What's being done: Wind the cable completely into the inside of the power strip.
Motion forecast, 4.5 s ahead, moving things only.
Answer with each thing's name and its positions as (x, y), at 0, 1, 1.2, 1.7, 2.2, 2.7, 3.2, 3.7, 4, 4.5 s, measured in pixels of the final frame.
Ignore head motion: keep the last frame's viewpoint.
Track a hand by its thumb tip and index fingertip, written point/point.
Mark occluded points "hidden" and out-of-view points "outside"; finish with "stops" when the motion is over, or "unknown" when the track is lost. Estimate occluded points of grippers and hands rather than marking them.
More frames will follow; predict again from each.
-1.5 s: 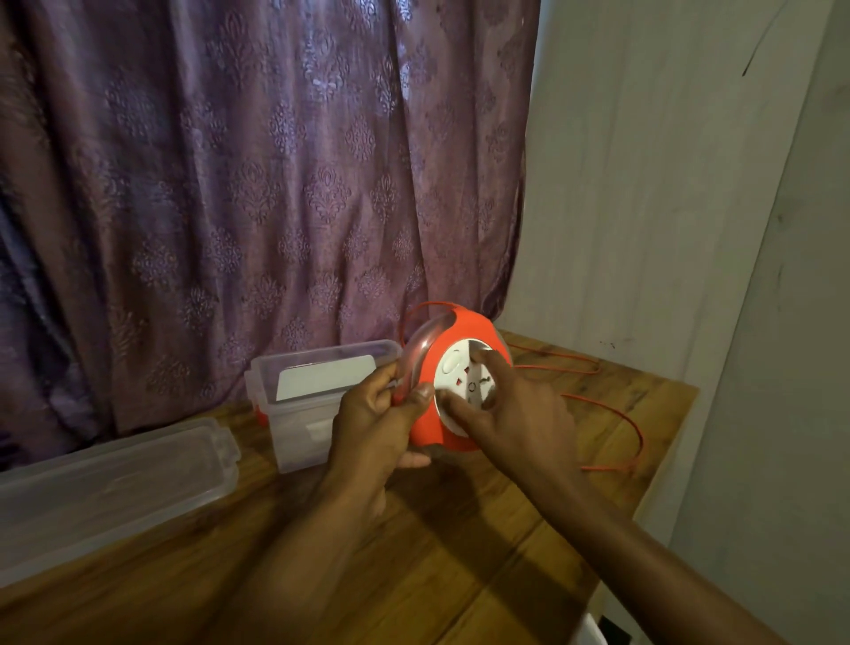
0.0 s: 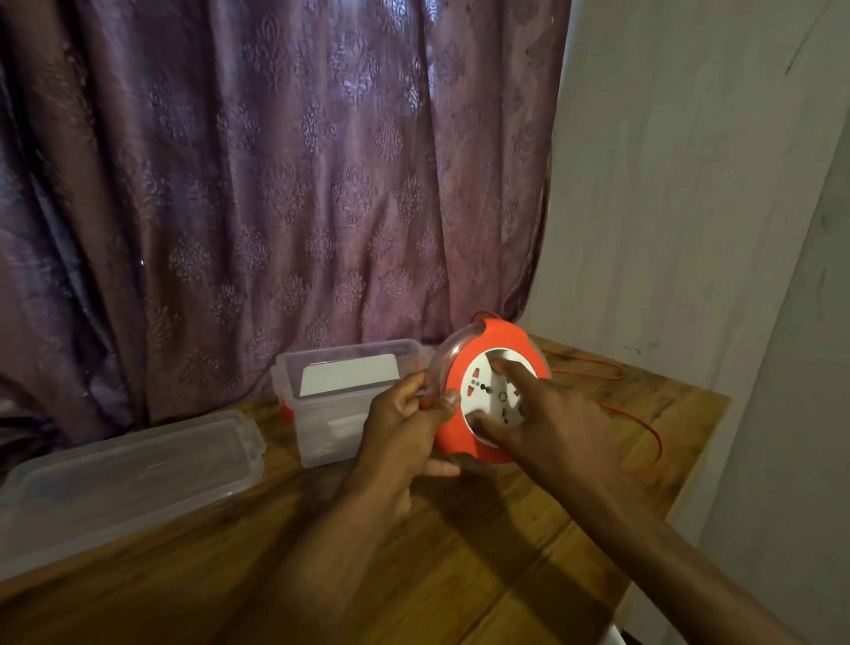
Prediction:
orange and white round power strip reel: (490, 391) (479, 385) (484, 384) (482, 378) (479, 375) (471, 372) (483, 380) stops
left hand: (458, 387)/(446, 363) (444, 375)/(440, 354) (448, 376)/(438, 353) (453, 379)/(444, 357) (451, 376)/(441, 353) (439, 365)/(431, 348) (447, 378)/(434, 351) (456, 384)/(438, 355) (451, 380)/(440, 358) (451, 376)/(439, 355)
right hand: (471, 416)/(495, 351) (523, 440)/(461, 381) (522, 426)/(462, 380) (469, 408)/(490, 341) (483, 380)/(508, 357) (525, 441)/(460, 371) (483, 413)/(472, 353) (473, 389)/(508, 356) (486, 397)/(508, 358) (510, 436)/(462, 372)

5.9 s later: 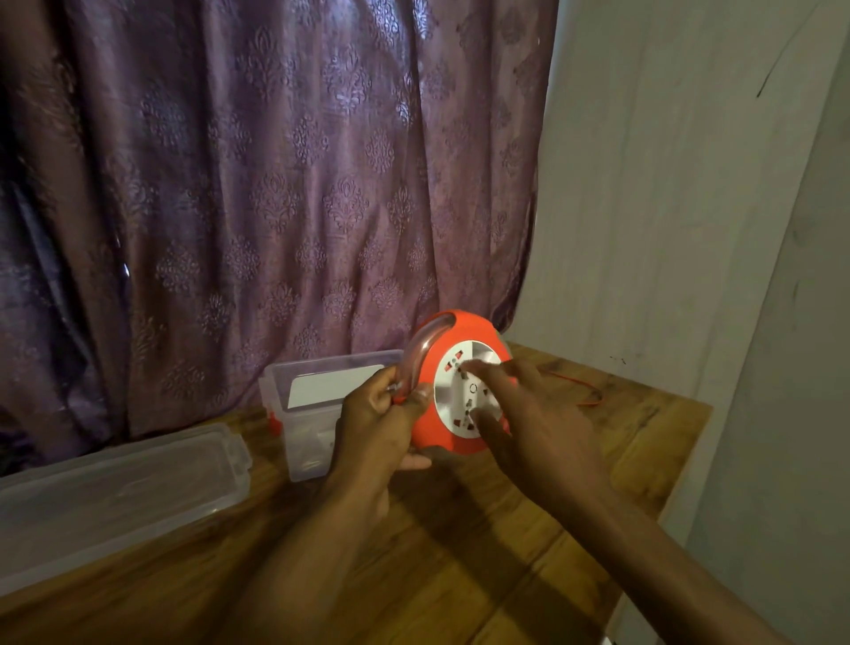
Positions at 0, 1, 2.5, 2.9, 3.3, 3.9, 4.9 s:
orange and white round power strip reel: (460, 383) (462, 430) (458, 407) (468, 396) stops
left hand: (430, 381)/(421, 362) (434, 418)/(431, 404) (421, 390)/(418, 364) (439, 385)/(430, 365) (430, 373)/(424, 355) (432, 382)/(425, 360) (434, 385)/(420, 356)
right hand: (470, 414)/(461, 369) (453, 453)/(465, 394) (458, 444)/(447, 380) (492, 385)/(485, 360) (500, 440)/(461, 375) (484, 435)/(450, 380) (449, 394)/(487, 359)

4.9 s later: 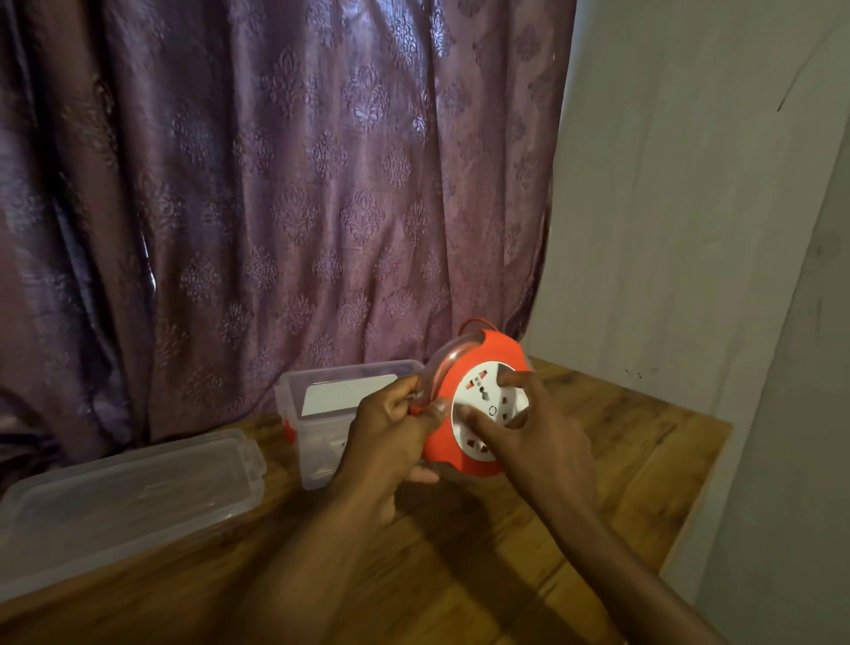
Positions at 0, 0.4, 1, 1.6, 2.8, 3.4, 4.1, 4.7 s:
orange and white round power strip reel: (479, 404) (475, 399) (481, 405) (483, 404) (492, 405) (482, 398) (496, 404) (499, 404)
left hand: (447, 398)/(434, 368) (442, 391)/(435, 371) (446, 396)/(431, 367) (451, 402)/(439, 369) (461, 401)/(456, 365) (451, 392)/(445, 373) (467, 396)/(452, 373) (470, 396)/(460, 375)
right hand: (462, 407)/(500, 373) (528, 471)/(460, 403) (485, 438)/(467, 384) (468, 400)/(504, 377) (484, 401)/(514, 389) (496, 417)/(493, 376) (517, 446)/(479, 384) (517, 443)/(488, 383)

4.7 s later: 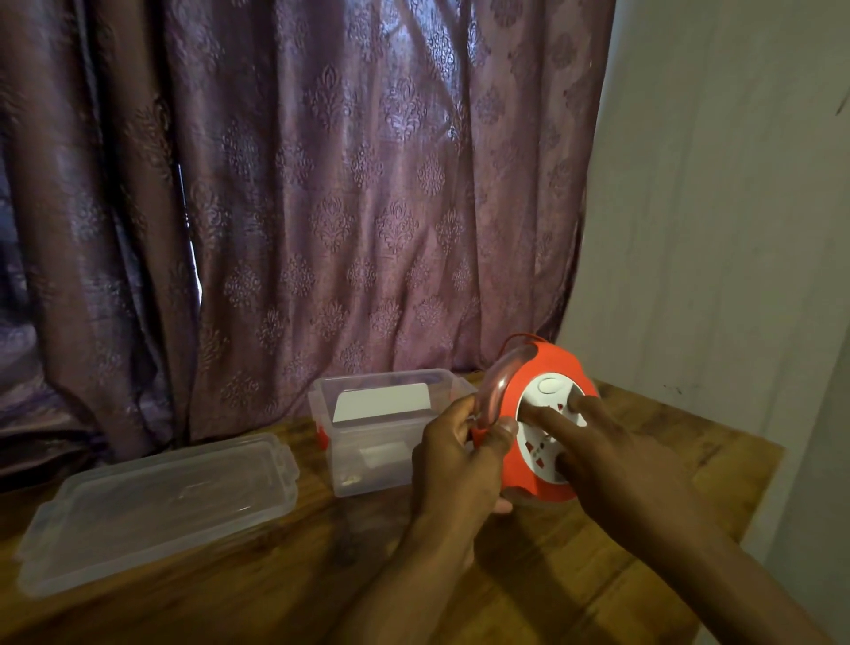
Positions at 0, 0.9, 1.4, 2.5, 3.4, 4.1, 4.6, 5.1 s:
left hand: (510, 411)/(500, 389) (506, 419)/(498, 394) (491, 403)/(480, 381) (493, 411)/(484, 391) (492, 403)/(480, 378) (494, 409)/(484, 387) (495, 411)/(489, 385) (487, 408)/(487, 385)
right hand: (557, 461)/(528, 397) (528, 443)/(545, 381) (575, 482)/(511, 427) (528, 458)/(519, 387) (573, 492)/(511, 430) (525, 457)/(527, 382) (515, 440)/(538, 376) (589, 502)/(517, 450)

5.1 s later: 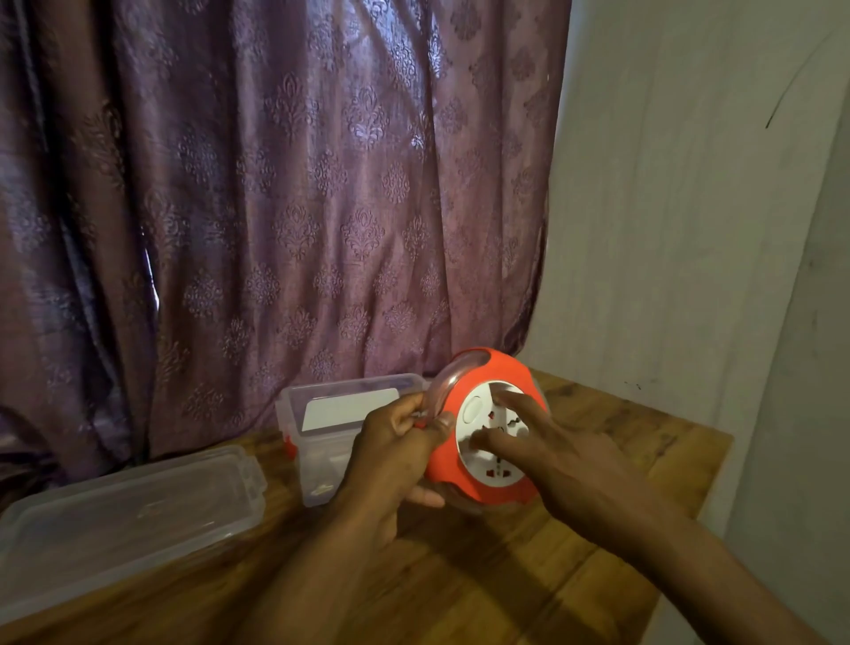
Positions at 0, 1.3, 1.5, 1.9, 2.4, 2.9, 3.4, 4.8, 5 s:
left hand: (449, 410)/(449, 387) (463, 417)/(453, 398) (466, 417)/(459, 390) (466, 421)/(461, 400) (456, 416)/(449, 399) (460, 415)/(457, 392) (446, 405)/(440, 384) (440, 409)/(433, 375) (449, 417)/(442, 381)
right hand: (548, 496)/(479, 449) (486, 474)/(488, 400) (484, 470)/(494, 396) (485, 449)/(505, 397) (540, 508)/(477, 449) (487, 471)/(484, 390) (510, 447)/(494, 390) (538, 376)/(529, 378) (552, 342)/(534, 366)

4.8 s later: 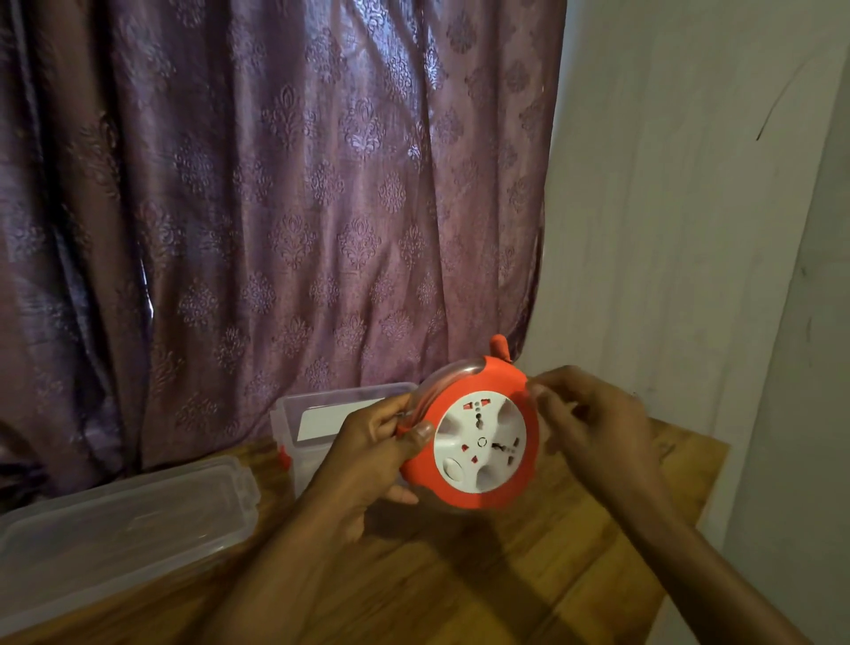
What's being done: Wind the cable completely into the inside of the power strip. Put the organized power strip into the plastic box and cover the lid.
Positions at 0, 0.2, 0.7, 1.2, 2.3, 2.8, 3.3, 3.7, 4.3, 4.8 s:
orange and white round power strip reel: (473, 436) (482, 448) (482, 456) (488, 456) (470, 450) (471, 452) (432, 413) (374, 367) (358, 389) (396, 451)
clear plastic box with red latches: (327, 443) (327, 443) (327, 443) (327, 443) (327, 443) (327, 443) (327, 443) (327, 443) (355, 445) (391, 533)
left hand: (436, 419)/(429, 385) (445, 428)/(437, 391) (450, 437)/(442, 403) (455, 432)/(450, 402) (432, 435)/(429, 410) (437, 431)/(428, 408) (393, 412)/(382, 391) (332, 358)/(324, 337) (325, 375)/(315, 353) (361, 411)/(372, 407)
right hand: (534, 386)/(525, 388) (548, 352)/(530, 375) (524, 375)/(511, 390) (528, 378)/(531, 394) (497, 490)/(449, 437) (462, 505)/(437, 433) (469, 431)/(479, 399) (414, 375)/(419, 359) (407, 438)/(405, 433) (472, 503)/(463, 504)

